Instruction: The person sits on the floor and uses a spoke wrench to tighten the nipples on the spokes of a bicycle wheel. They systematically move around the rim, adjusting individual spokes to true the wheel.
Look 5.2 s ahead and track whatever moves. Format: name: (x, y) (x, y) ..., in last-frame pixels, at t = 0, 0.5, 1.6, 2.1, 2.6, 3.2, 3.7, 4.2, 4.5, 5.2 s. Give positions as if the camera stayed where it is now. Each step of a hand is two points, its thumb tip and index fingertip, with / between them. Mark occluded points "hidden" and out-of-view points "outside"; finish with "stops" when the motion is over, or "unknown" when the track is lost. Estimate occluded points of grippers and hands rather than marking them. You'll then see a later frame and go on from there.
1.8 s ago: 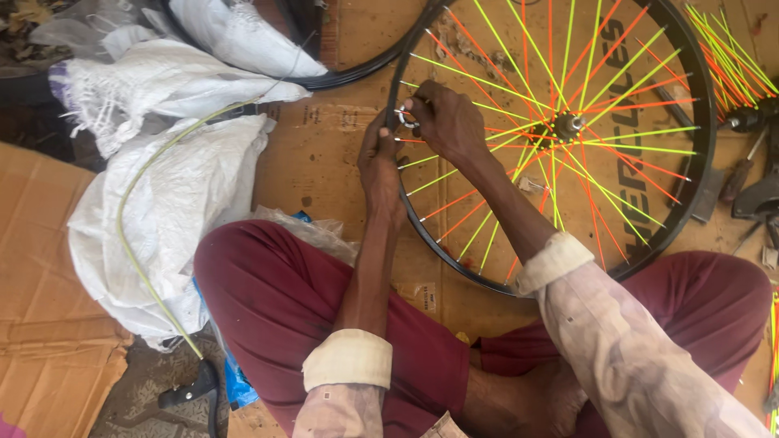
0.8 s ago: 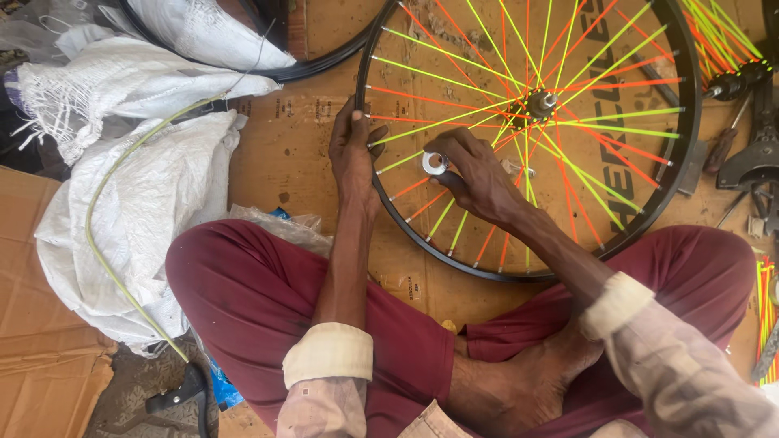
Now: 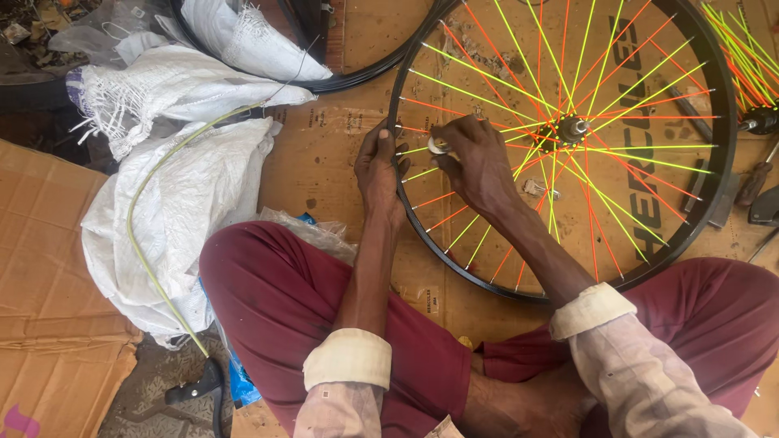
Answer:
round metal spoke wrench: (438, 144) (411, 152) (409, 149) (408, 151) (408, 154) (404, 152) (405, 150) (414, 154) (410, 151) (406, 155)
right hand: (435, 163)/(432, 137) (406, 158)/(417, 137) (410, 166)/(419, 144) (406, 168)/(417, 149) (407, 153)/(418, 142) (411, 169)/(416, 159) (402, 148)/(421, 151) (413, 156)/(423, 147) (413, 161)/(415, 142) (410, 168)/(417, 155)

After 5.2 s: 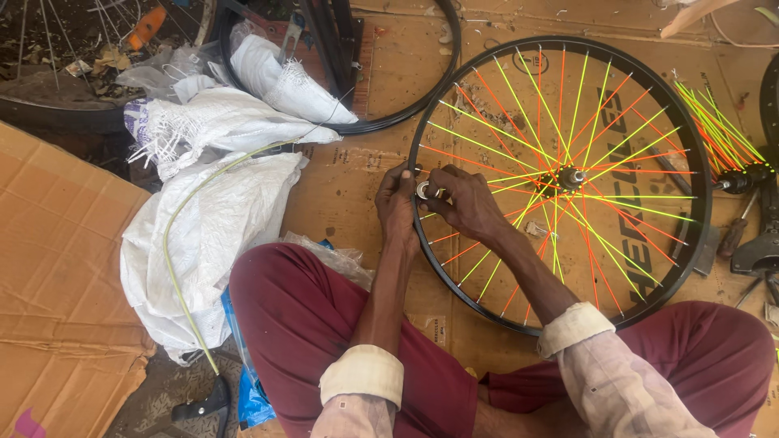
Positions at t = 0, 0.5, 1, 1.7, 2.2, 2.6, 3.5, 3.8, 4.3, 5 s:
round metal spoke wrench: (425, 191) (426, 172) (423, 169) (426, 174) (428, 173) (425, 171) (426, 172) (426, 172) (446, 172) (433, 213)
right hand: (427, 202)/(434, 191) (428, 177)/(427, 165) (424, 179)/(433, 171) (425, 181)/(430, 176) (423, 180)/(428, 168) (427, 180)/(438, 168) (423, 176)/(431, 165) (420, 176)/(437, 170) (437, 186)/(449, 158) (431, 217)/(433, 206)

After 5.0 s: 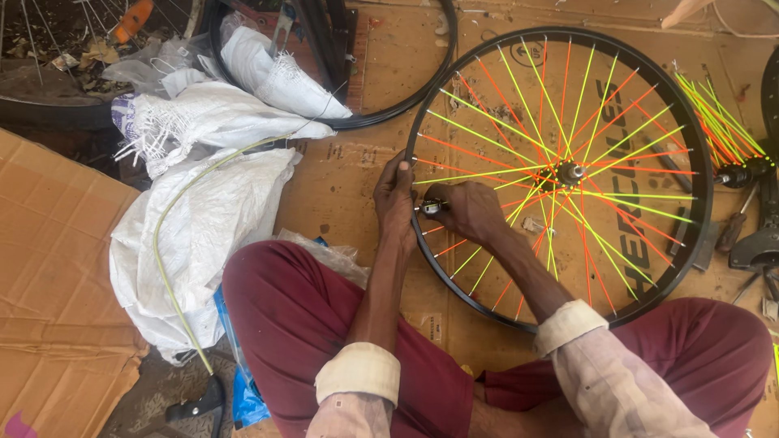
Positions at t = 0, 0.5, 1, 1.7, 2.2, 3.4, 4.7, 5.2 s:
round metal spoke wrench: (430, 208) (423, 153) (424, 155) (423, 158) (423, 160) (420, 162) (424, 187) (422, 186)
right hand: (427, 212)/(430, 200) (423, 163)/(432, 151) (423, 168)/(431, 151) (417, 170)/(425, 154) (421, 164)/(430, 155) (420, 167)/(426, 164) (422, 190)/(436, 175) (423, 188)/(437, 177)

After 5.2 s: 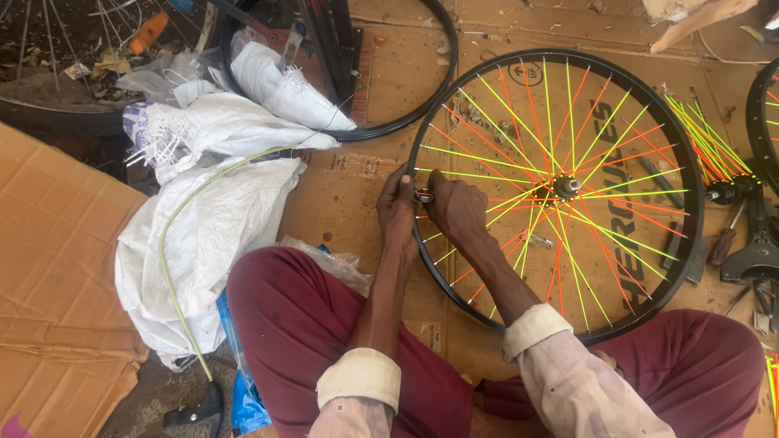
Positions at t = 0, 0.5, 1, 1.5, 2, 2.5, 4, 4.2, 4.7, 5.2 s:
round metal spoke wrench: (424, 196) (425, 195) (422, 196) (427, 194) (426, 195) (421, 197) (422, 177) stops
right hand: (424, 198)/(438, 188) (429, 196)/(442, 182) (422, 200)/(432, 197) (427, 187)/(436, 191) (422, 205)/(436, 187) (418, 201)/(427, 194) (420, 192)/(431, 178) (417, 189)/(431, 175) stops

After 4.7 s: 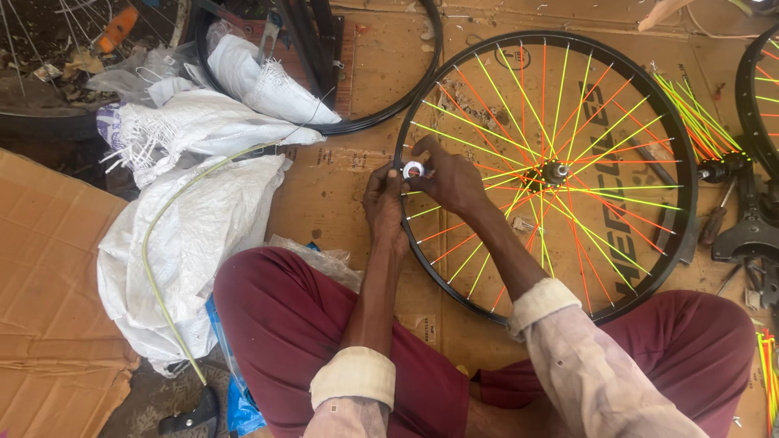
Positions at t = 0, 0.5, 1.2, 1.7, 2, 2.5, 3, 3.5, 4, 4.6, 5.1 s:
round metal spoke wrench: (413, 170) (411, 170) (412, 173) (413, 173) (412, 170) (412, 171) (411, 171) (409, 173) (432, 177) (415, 191) (416, 190)
right hand: (409, 176)/(421, 159) (408, 179)/(416, 161) (411, 180)/(416, 170) (407, 180)/(422, 168) (408, 184)/(421, 168) (408, 178)/(419, 174) (408, 178)/(418, 169) (408, 175)/(425, 174) (430, 188)/(433, 164) (417, 204)/(423, 186) (418, 206)/(422, 186)

